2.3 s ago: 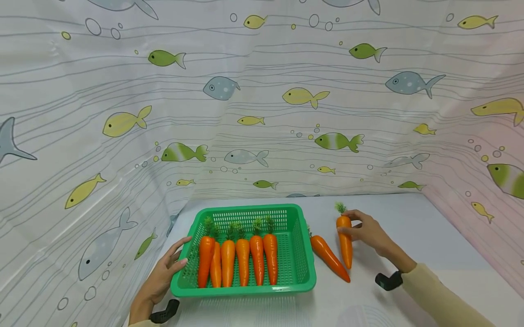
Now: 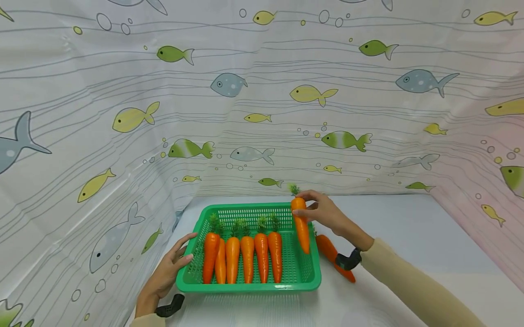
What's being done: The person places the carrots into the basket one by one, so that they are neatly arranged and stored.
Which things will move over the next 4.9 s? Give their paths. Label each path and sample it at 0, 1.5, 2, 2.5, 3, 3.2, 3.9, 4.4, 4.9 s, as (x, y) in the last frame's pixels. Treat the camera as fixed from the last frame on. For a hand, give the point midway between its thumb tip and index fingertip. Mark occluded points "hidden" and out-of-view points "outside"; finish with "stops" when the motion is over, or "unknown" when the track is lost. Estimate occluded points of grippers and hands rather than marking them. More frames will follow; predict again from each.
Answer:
light orange toy carrot: (301, 223) (245, 240) (229, 253) stops
right hand: (290, 206) (234, 224) (220, 236) (218, 240) (226, 230) (237, 220) (289, 208) (321, 224) (322, 236)

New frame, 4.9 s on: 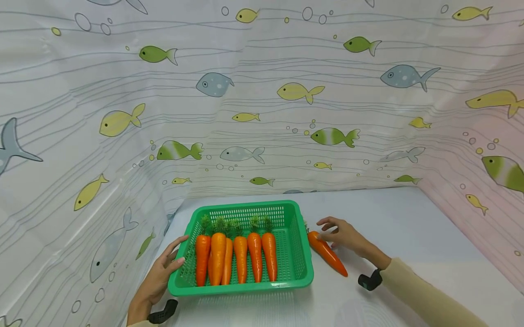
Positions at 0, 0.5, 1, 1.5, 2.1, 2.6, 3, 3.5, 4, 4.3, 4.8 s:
dark orange toy carrot: (327, 253) (326, 253) (328, 253) (329, 245) (325, 235) (321, 230) (314, 223) (302, 222) (292, 222) (278, 226) (258, 238)
right hand: (314, 232) (307, 240) (315, 236) (319, 227) (319, 216) (315, 210) (310, 205) (297, 203) (287, 201) (275, 206) (254, 216)

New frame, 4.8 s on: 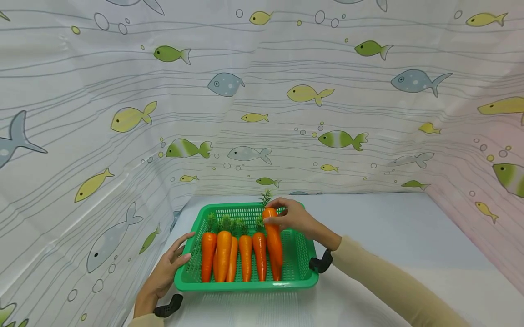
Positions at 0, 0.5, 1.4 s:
dark orange toy carrot: (273, 235) (256, 241) (240, 253)
right hand: (261, 216) (244, 224) (230, 237)

